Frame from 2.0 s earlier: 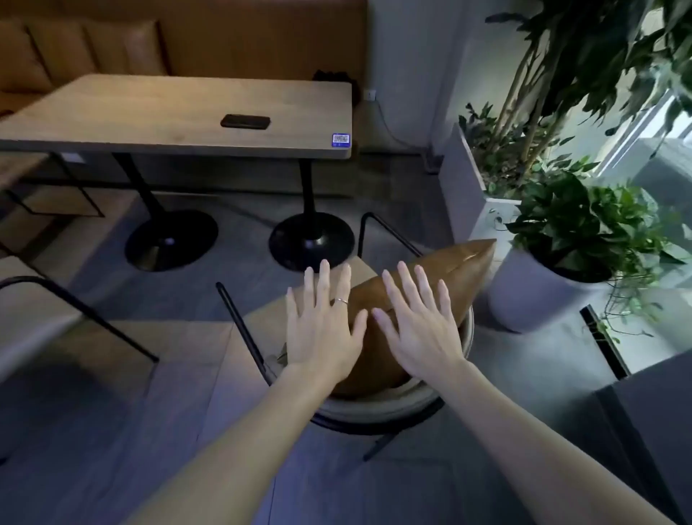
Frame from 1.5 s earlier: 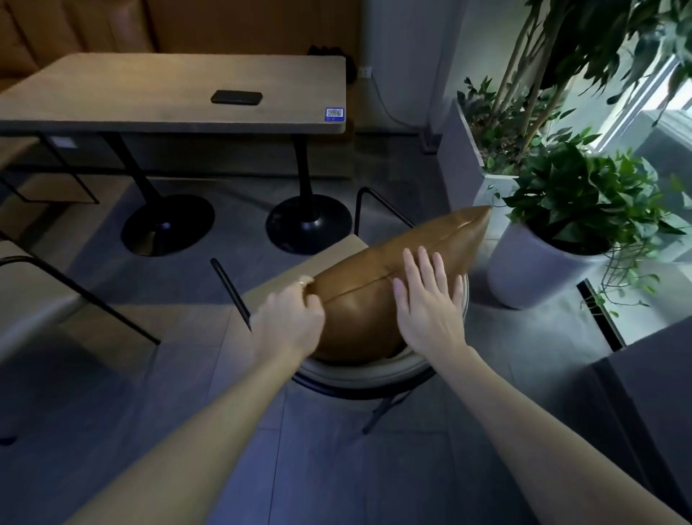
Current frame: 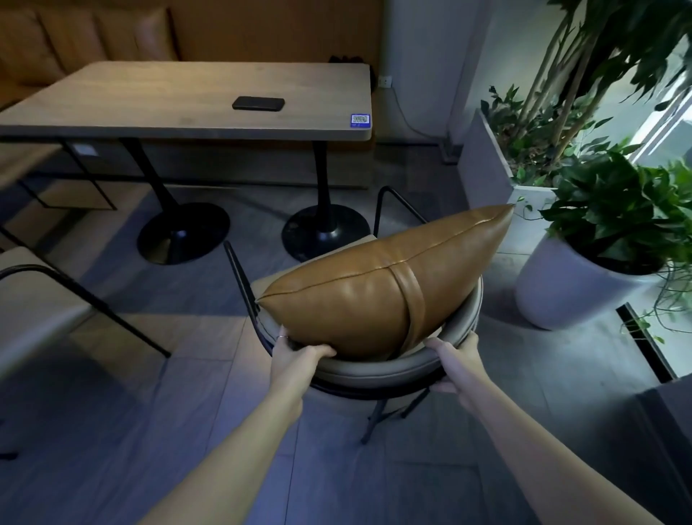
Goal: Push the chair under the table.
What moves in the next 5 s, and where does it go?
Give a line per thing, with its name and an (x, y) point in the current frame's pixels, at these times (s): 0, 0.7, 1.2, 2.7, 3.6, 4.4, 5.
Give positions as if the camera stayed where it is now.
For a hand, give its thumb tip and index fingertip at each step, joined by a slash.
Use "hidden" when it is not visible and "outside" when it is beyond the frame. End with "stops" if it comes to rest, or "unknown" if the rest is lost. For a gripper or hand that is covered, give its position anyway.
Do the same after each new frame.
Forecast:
grey padded chair with black metal frame: (362, 336) (310, 286) (312, 285) (285, 253) (290, 236) (280, 241) (277, 247)
tan leather cushion: (384, 287) (328, 247) (341, 247) (291, 200) (283, 192) (260, 187) (257, 189)
left hand: (336, 348)/(307, 321) (256, 276)/(248, 261) (265, 276)/(256, 257) (269, 239)/(211, 227) (262, 183)/(239, 169) (351, 175)/(344, 146) (351, 174)/(344, 152)
right hand: (425, 342)/(449, 333) (342, 289)/(384, 294) (348, 291)/(382, 294) (308, 232)/(337, 245) (307, 217)/(351, 222) (330, 211)/(356, 204) (330, 210)/(356, 204)

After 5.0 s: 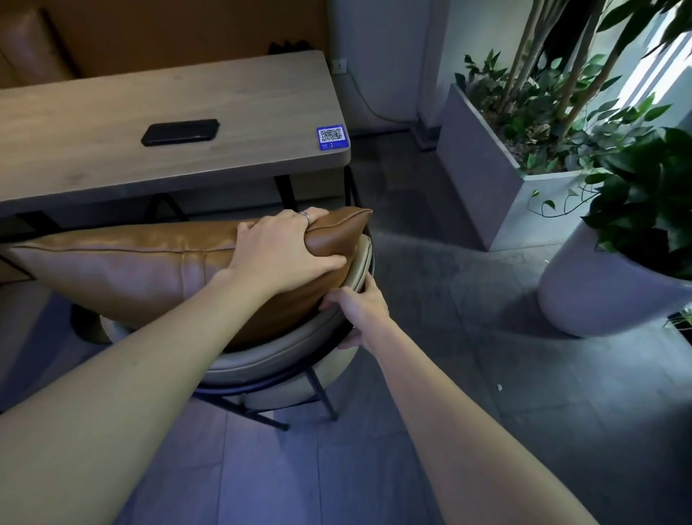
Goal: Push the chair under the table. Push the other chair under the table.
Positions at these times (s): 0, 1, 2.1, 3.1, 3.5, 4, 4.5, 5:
grey padded chair with black metal frame: (249, 341) (243, 345) (256, 329) stops

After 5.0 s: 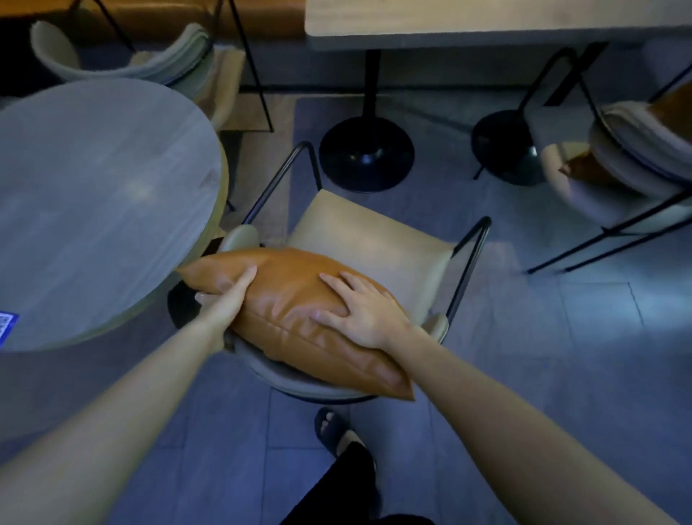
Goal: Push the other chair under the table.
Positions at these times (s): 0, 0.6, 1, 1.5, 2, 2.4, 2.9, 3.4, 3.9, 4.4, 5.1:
grey padded chair with black metal frame: (346, 292) (345, 307) (336, 307) (333, 307) (337, 306) (350, 277) (361, 232) (371, 213) (388, 196) (391, 196) (401, 193)
tan leather cushion: (303, 314) (311, 296) (326, 296) (338, 291) (344, 288) (350, 255) (367, 207) (383, 182) (403, 159) (404, 154) (419, 148)
left hand: (260, 262)/(196, 295) (256, 263)/(227, 280) (256, 264)/(232, 282) (249, 282)/(239, 288) (255, 278)/(233, 286) (277, 241)/(252, 258) (303, 179)/(284, 202) (328, 144)/(307, 174) (353, 118)/(327, 158) (347, 109)/(325, 140) (359, 112)/(338, 138)
right hand: (314, 308)/(321, 271) (333, 307)/(362, 301) (383, 361)/(414, 362) (307, 374)/(377, 391) (321, 361)/(381, 367) (346, 313)/(406, 319) (373, 245)/(421, 249) (400, 211)/(430, 209) (420, 180)/(450, 180) (400, 181)/(444, 185) (420, 180)/(450, 178)

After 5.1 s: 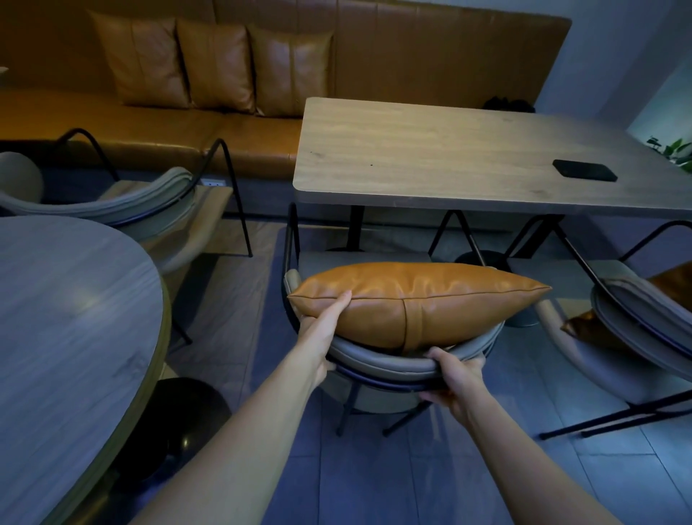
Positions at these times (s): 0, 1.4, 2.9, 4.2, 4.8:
grey padded chair with black metal frame: (391, 346) (393, 356) (382, 366) (386, 370) (385, 371)
tan leather cushion: (413, 303) (417, 310) (419, 312) (423, 318) (419, 318)
left hand: (352, 285)/(323, 301) (354, 299)/(312, 314) (338, 321)/(304, 318) (339, 321)/(307, 319) (338, 352)/(316, 344)
right hand: (423, 357)/(458, 353) (433, 363)/(479, 360) (357, 397)/(384, 368) (375, 424)/(387, 378) (354, 385)/(378, 367)

